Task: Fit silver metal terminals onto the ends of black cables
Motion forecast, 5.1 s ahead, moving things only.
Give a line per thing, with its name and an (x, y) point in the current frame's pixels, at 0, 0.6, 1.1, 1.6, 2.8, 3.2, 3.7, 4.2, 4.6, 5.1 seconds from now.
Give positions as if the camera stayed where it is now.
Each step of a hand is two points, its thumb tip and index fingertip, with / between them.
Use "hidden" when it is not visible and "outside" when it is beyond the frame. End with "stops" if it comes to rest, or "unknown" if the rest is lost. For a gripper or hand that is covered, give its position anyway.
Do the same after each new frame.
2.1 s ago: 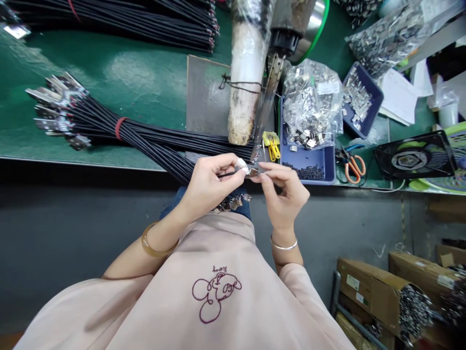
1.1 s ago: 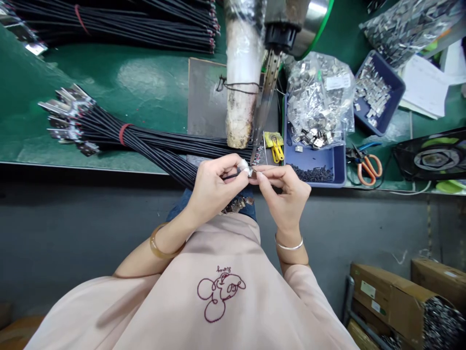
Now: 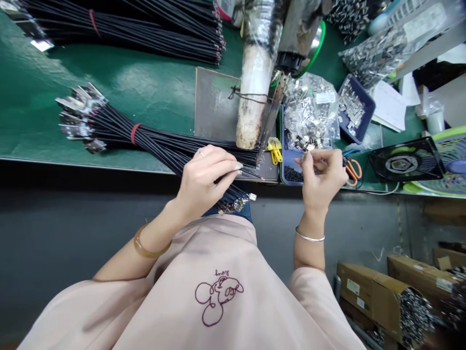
black cable: (224, 175) (232, 178) (234, 177) (232, 179) (233, 175) (234, 171) (236, 169) (236, 166) (234, 169) (234, 171)
silver metal terminal: (305, 156) (257, 171) (254, 172) (253, 174) (258, 170) (257, 167) (258, 166) (261, 162) (259, 165) (259, 166)
left hand: (237, 169)/(243, 172) (246, 176)/(247, 179) (250, 177)/(248, 185) (250, 179)/(246, 188) (248, 173)/(248, 177) (249, 170)/(250, 176) (250, 167)/(251, 173) (250, 165)/(252, 170) (250, 168)/(251, 175) (249, 170)/(252, 173)
right hand: (306, 155)/(306, 161) (262, 176)/(261, 176) (257, 178)/(254, 177) (256, 182)/(253, 179) (263, 180)/(262, 178) (263, 175)/(263, 178) (261, 174)/(259, 177) (259, 174)/(257, 172) (259, 176)/(257, 178) (260, 170)/(261, 178)

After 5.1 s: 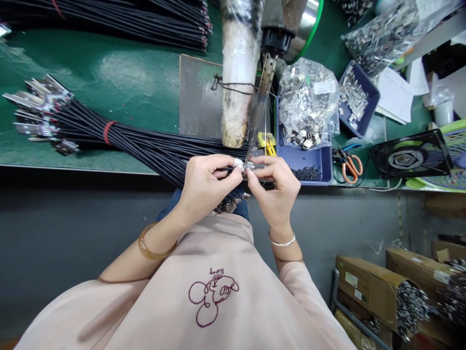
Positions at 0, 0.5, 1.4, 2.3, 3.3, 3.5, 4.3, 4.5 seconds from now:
right hand: (250, 171)/(251, 179) (250, 168)/(250, 176) (249, 173)/(252, 178) (252, 175)/(250, 179) (253, 174)/(253, 178) (252, 173)/(251, 176) (266, 180)/(270, 176) (251, 175)/(249, 178)

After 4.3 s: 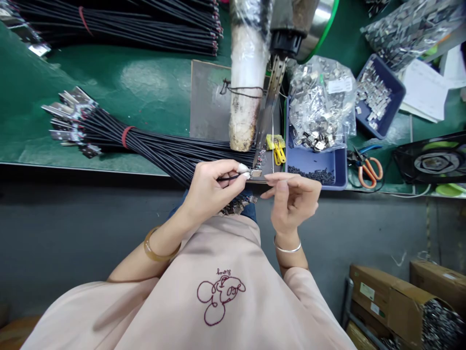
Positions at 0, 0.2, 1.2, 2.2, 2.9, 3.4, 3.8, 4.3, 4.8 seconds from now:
black cable: (227, 178) (228, 179) (230, 184) (233, 188) (230, 181) (229, 182) (228, 182) (222, 182) (229, 176)
thin solder wire: (273, 154) (275, 148) hidden hidden (270, 145) (268, 148) (270, 150) (276, 154) (269, 150)
left hand: (245, 177)/(247, 178) (245, 175)/(249, 176) (245, 182)/(245, 189) (241, 186)/(243, 192) (244, 182)/(240, 184) (243, 183)/(238, 186) (242, 185)/(238, 188) (244, 182)/(248, 186) (246, 176)/(247, 181)
right hand: (273, 184)/(278, 180) (258, 179)/(256, 181) (260, 186)/(260, 190) (298, 160)/(299, 162) (258, 174)/(252, 183) (256, 175)/(253, 186) (251, 176)/(252, 190) (261, 183)/(259, 175) (266, 179)/(266, 180)

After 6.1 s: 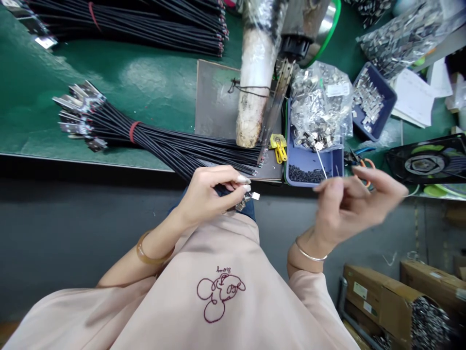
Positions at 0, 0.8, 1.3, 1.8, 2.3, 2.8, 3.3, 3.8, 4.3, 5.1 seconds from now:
black cable: hidden (225, 167) (231, 174) (231, 176) (231, 176) (231, 178) (233, 174) (235, 172) stops
silver metal terminal: hidden (322, 157) (261, 170) (255, 173) (253, 173) (251, 173) (258, 171) (261, 173) (260, 166) (262, 167)
thin solder wire: (321, 164) hidden hidden hidden hidden hidden hidden hidden hidden (276, 146)
left hand: (246, 185)/(248, 189) (243, 166)/(245, 170) (243, 175)/(249, 177) (248, 178)/(246, 186) (249, 178)/(242, 188) (249, 181)/(240, 193) (250, 176)/(247, 181) (251, 175)/(249, 179) (251, 166)/(247, 176) (253, 170)/(254, 176)
right hand: (333, 176)/(340, 167) (320, 156)/(323, 165) (267, 175)/(265, 177) (257, 178)/(254, 177) (256, 180)/(253, 177) (256, 182)/(251, 178) (273, 181)/(273, 178) (270, 178)/(270, 177) (261, 178)/(260, 180) (264, 176)/(263, 177)

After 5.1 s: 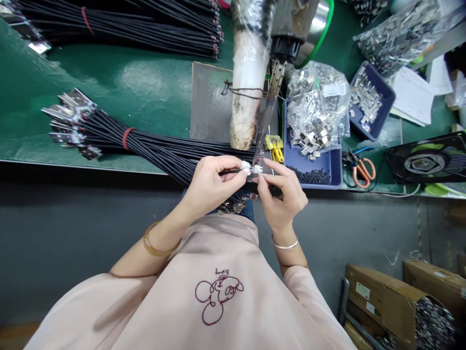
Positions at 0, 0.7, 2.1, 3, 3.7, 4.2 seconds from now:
black cable: (229, 171) (228, 168) (230, 171) (222, 188) (223, 185) (224, 178)
silver metal terminal: (257, 169) (256, 165) (255, 168) (252, 190) (255, 187) (251, 173)
thin solder wire: (271, 148) (270, 144) hidden (271, 155) (296, 152) (282, 128)
left hand: (248, 173)/(250, 178) (248, 168)/(251, 171) (245, 170)/(252, 172) (239, 194)/(240, 194) (242, 188)/(240, 195) (242, 181)/(241, 181)
right hand: (259, 179)/(258, 179) (258, 175)/(256, 176) (257, 173)/(255, 178) (265, 186)/(268, 190) (292, 174)/(287, 179) (296, 160)/(295, 162)

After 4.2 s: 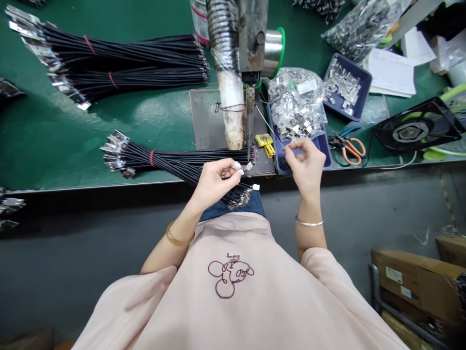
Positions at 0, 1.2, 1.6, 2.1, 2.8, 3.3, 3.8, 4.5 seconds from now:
silver metal terminal: (248, 166) (251, 170) (250, 169) (250, 167) (254, 178) hidden hidden hidden
silver metal terminal: hidden hidden hidden hidden hidden hidden (285, 157) (249, 170)
thin solder wire: (268, 126) (262, 148) (259, 144) (257, 143) (274, 157) hidden hidden hidden
left hand: (243, 174)/(242, 175) (246, 175)/(247, 175) (246, 170)/(247, 174) (246, 166)/(247, 170) (245, 180)/(247, 183) (242, 172)/(243, 175) (244, 172)/(247, 174) (247, 173)/(247, 178)
right hand: (284, 150)/(285, 152) (277, 165)/(278, 158) (255, 170)/(255, 175) (254, 166)/(255, 169) (277, 167)/(277, 169) (291, 144)/(295, 150) (282, 156)/(285, 161) (252, 172)/(250, 174)

